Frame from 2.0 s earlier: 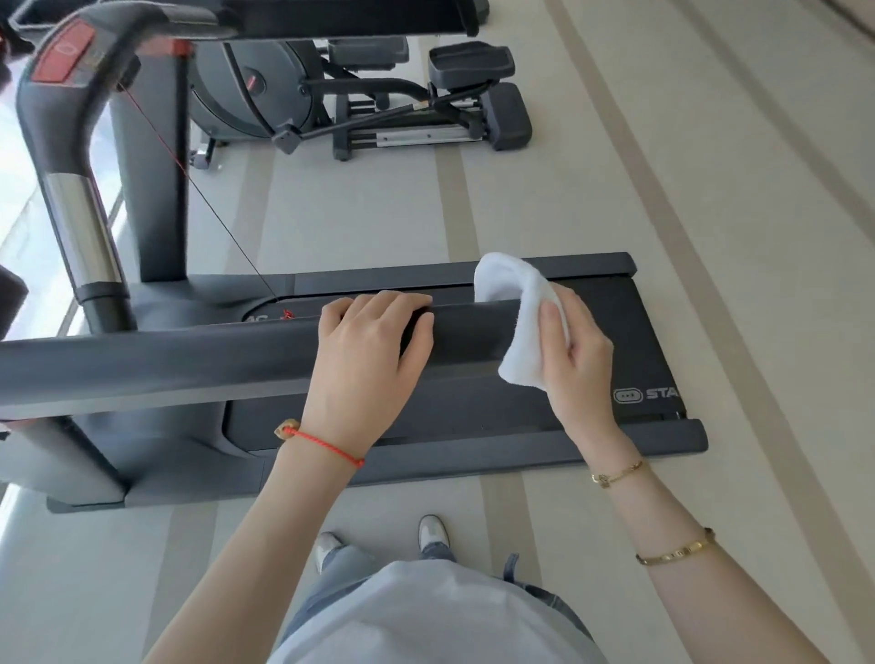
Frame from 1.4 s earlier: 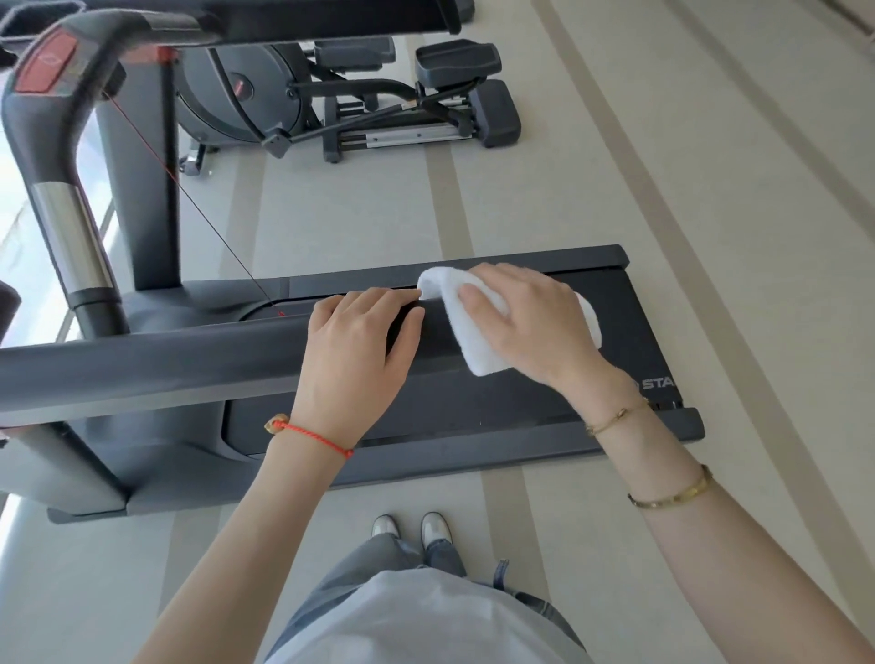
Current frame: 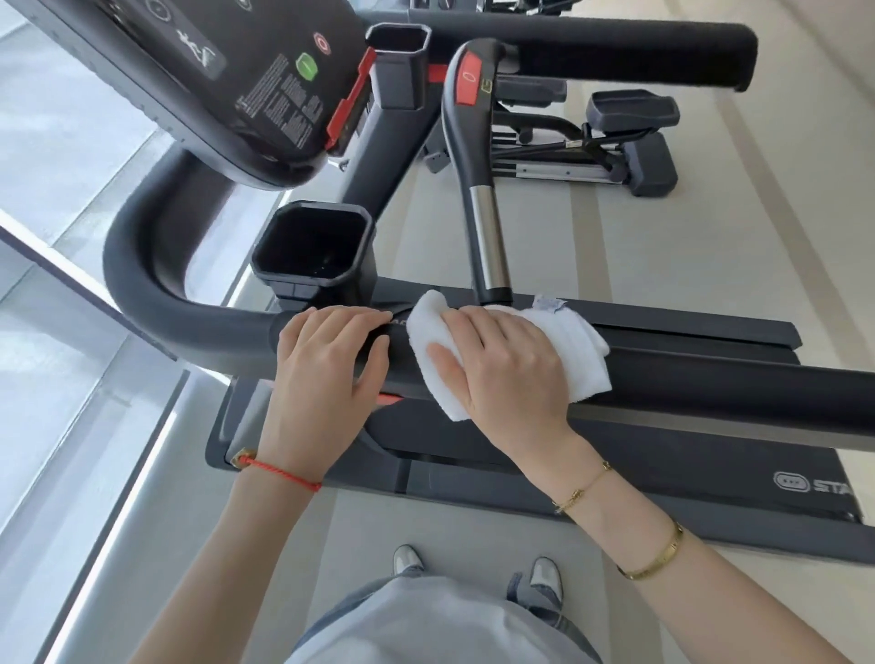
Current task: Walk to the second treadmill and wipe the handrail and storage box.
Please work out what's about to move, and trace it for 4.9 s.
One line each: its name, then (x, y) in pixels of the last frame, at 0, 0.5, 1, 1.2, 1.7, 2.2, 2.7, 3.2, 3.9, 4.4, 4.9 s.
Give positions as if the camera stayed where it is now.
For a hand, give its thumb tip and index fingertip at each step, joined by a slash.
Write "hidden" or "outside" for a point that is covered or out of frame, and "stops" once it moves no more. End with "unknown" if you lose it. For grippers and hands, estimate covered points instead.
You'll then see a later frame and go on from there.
white cleaning cloth: (495, 350) (371, 336) (386, 274) (407, 213) (363, 236) (323, 224) (347, 226) (373, 260) (357, 230) (359, 228) (322, 231)
left hand: (375, 339)/(383, 321) (271, 319)/(287, 303) (250, 255)/(261, 235) (256, 241)/(266, 222) (267, 230)/(273, 205) (273, 234)/(279, 203) stops
right hand: (441, 331)/(462, 317) (296, 320)/(349, 315) (396, 221)/(417, 277) (425, 139)/(449, 202) (341, 210)/(357, 196) (308, 209)/(322, 200) (326, 213)/(337, 217) (351, 238)/(391, 224) (339, 221)/(353, 218) (335, 215)/(352, 220) (306, 272)/(302, 234)

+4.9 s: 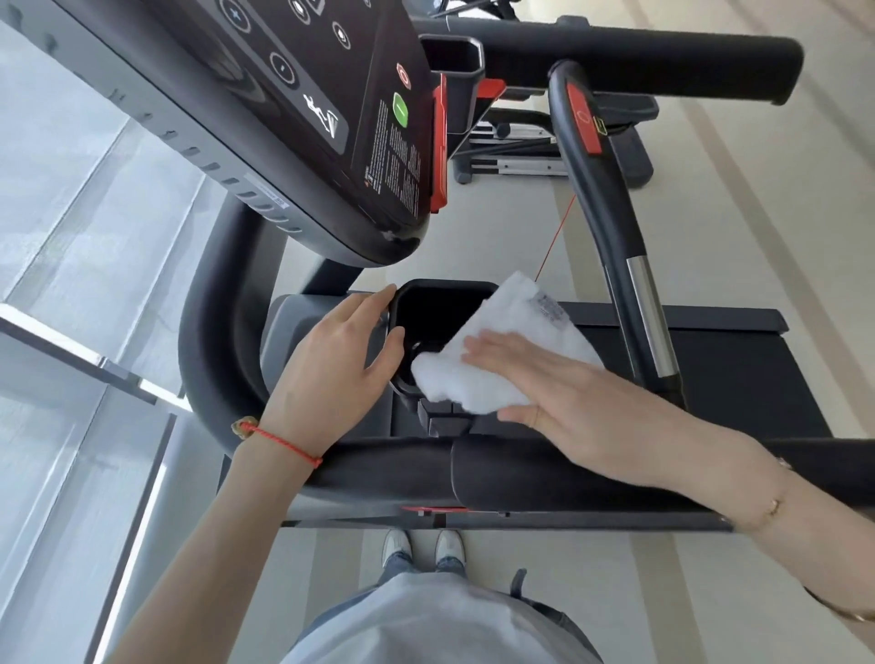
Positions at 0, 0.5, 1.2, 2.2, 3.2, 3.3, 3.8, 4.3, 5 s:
white cleaning cloth: (503, 348) (491, 370) (521, 269) (444, 297) (445, 299) (480, 312) (492, 332) (503, 355) (487, 354)
right hand: (502, 407)/(464, 346) (491, 431)/(468, 373) (557, 287)/(559, 248) (418, 291)/(436, 297) (422, 292)/(439, 288) (456, 293)/(465, 286) (468, 317)/(491, 292) (474, 342)/(504, 316) (441, 411)/(434, 375)

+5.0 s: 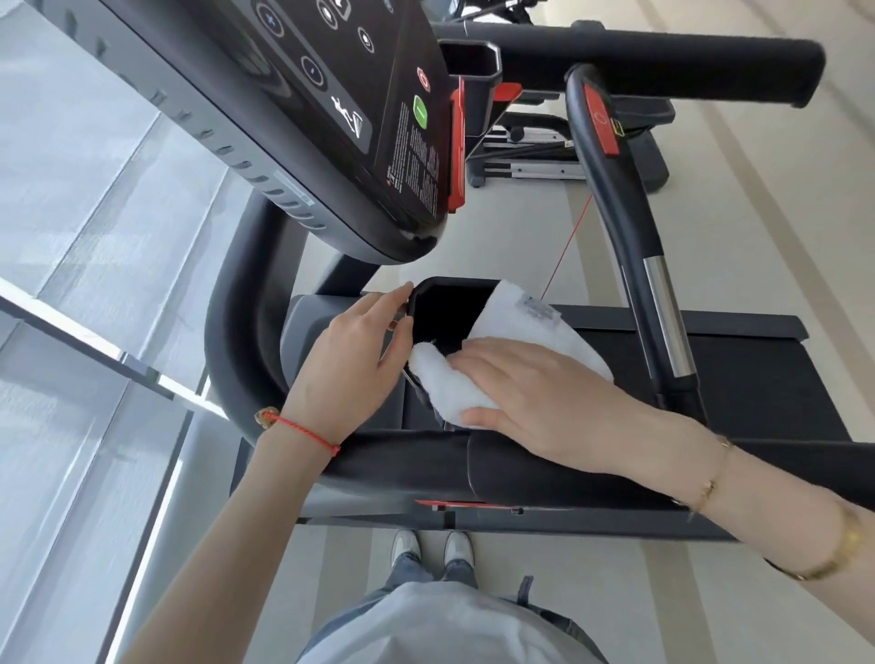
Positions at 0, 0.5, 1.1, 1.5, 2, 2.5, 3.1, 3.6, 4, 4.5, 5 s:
white cleaning cloth: (503, 350) (484, 364) (524, 261) (465, 286) (452, 286) (470, 299) (506, 314) (494, 308) (427, 326) (463, 302) (446, 303)
left hand: (405, 320)/(409, 281) (403, 317)/(412, 279) (404, 317)/(410, 278) (406, 319)/(412, 279) (408, 318)/(412, 285) (406, 320)/(413, 281) (406, 320)/(412, 282) (400, 328)/(406, 292) (375, 344)/(385, 335) (386, 344)/(387, 325) (398, 345)/(390, 326)
right hand: (457, 405)/(450, 371) (420, 386)/(461, 384) (497, 287)/(510, 244) (447, 286)/(443, 274) (440, 299)/(432, 282) (452, 299)/(432, 283) (482, 293)/(483, 262) (471, 293)/(464, 263) (418, 322)/(394, 311) (443, 301)/(430, 279) (431, 307)/(408, 279)

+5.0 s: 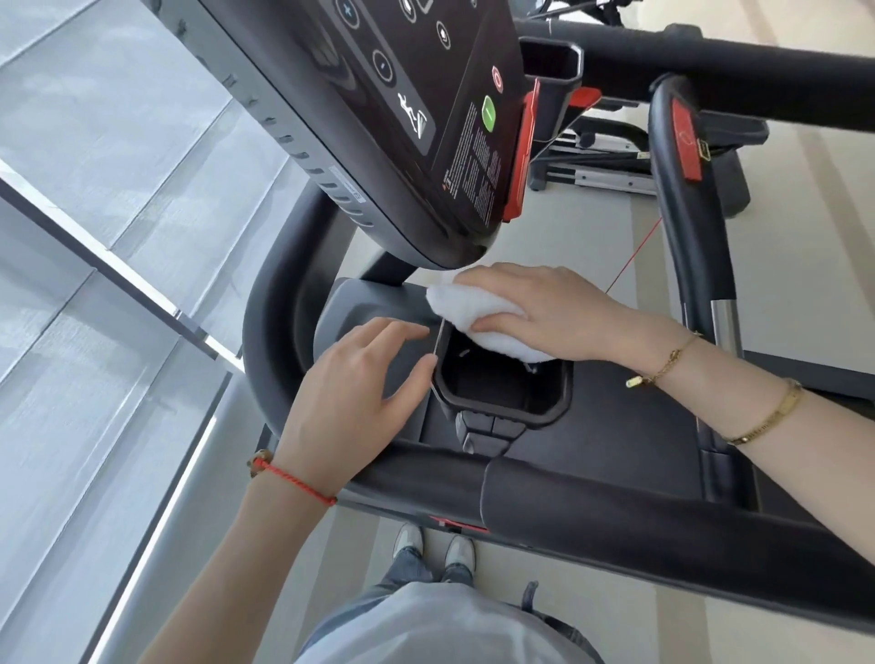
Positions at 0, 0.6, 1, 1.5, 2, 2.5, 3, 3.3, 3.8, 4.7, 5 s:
white cleaning cloth: (484, 318) (546, 349) (550, 341) (527, 395) (510, 402) (513, 402) (546, 366) (545, 341) (521, 340) (503, 320) (537, 331)
left hand: (429, 356)/(423, 334) (462, 322)/(470, 290) (459, 318)/(465, 290) (458, 314)/(467, 287) (446, 303)/(467, 287) (447, 307)/(466, 286) (450, 312)/(463, 289) (450, 313)/(463, 290) (449, 313)/(464, 288) (449, 316)/(459, 296) (451, 314)/(466, 288)
right hand: (468, 320)/(449, 287) (528, 318)/(535, 293) (531, 309)/(541, 282) (521, 414)/(512, 330) (489, 410)/(502, 412) (485, 390)/(507, 412) (539, 348)/(560, 309) (526, 312)/(542, 298) (513, 325)/(511, 287) (486, 301)/(505, 293) (514, 306)/(527, 302)

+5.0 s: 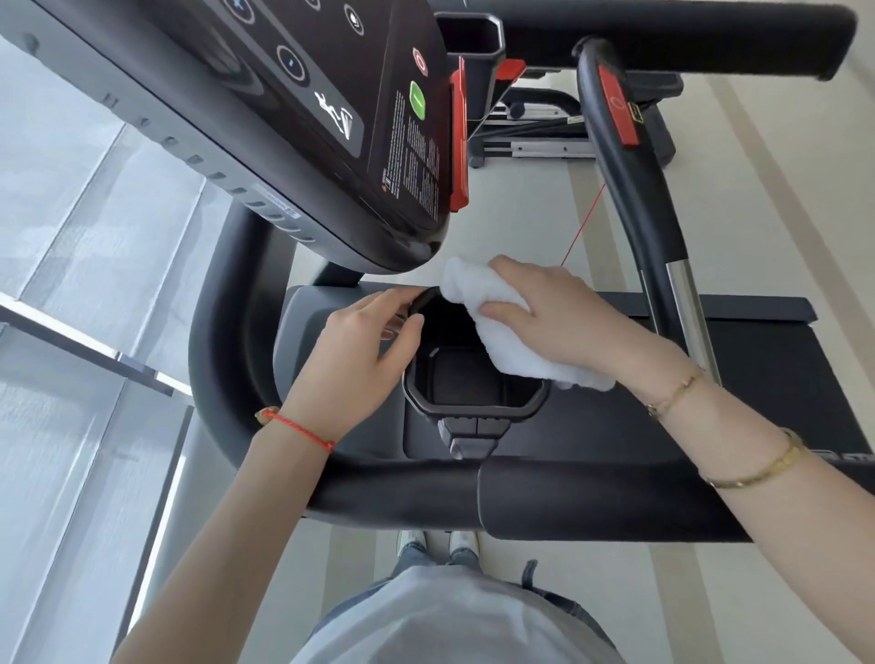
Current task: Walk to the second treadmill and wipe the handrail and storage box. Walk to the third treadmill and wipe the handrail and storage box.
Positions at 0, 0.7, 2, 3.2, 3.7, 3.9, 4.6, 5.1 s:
white cleaning cloth: (506, 320) (515, 320) (517, 373) (485, 412) (564, 384) (622, 406) outside outside
left hand: (416, 318)/(426, 288) (414, 318)/(427, 291) (412, 315)/(424, 290) (413, 318)/(424, 289) (417, 354)/(425, 315) (441, 386)/(449, 339) (502, 578)/(534, 528) outside
right hand: (479, 299)/(491, 292) (491, 290)/(509, 290) (525, 377)/(517, 305) (454, 421)/(471, 404) (555, 388)/(572, 343) (599, 412)/(631, 363) outside outside

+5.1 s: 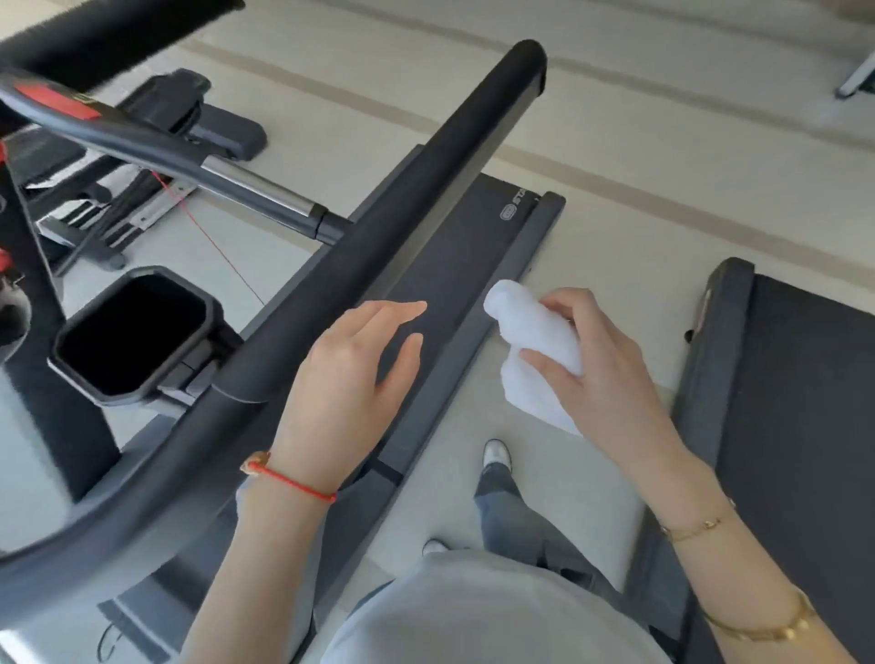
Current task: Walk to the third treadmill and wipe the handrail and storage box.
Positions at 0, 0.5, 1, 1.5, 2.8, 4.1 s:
white cleaning cloth: (536, 353) (678, 267) (800, 203) outside outside outside
left hand: (409, 338)/(418, 310) (578, 214)/(589, 197) (732, 132)/(747, 127) outside outside outside
right hand: (529, 350)/(542, 315) (670, 263)/(690, 239) (802, 192)/(819, 176) outside outside outside

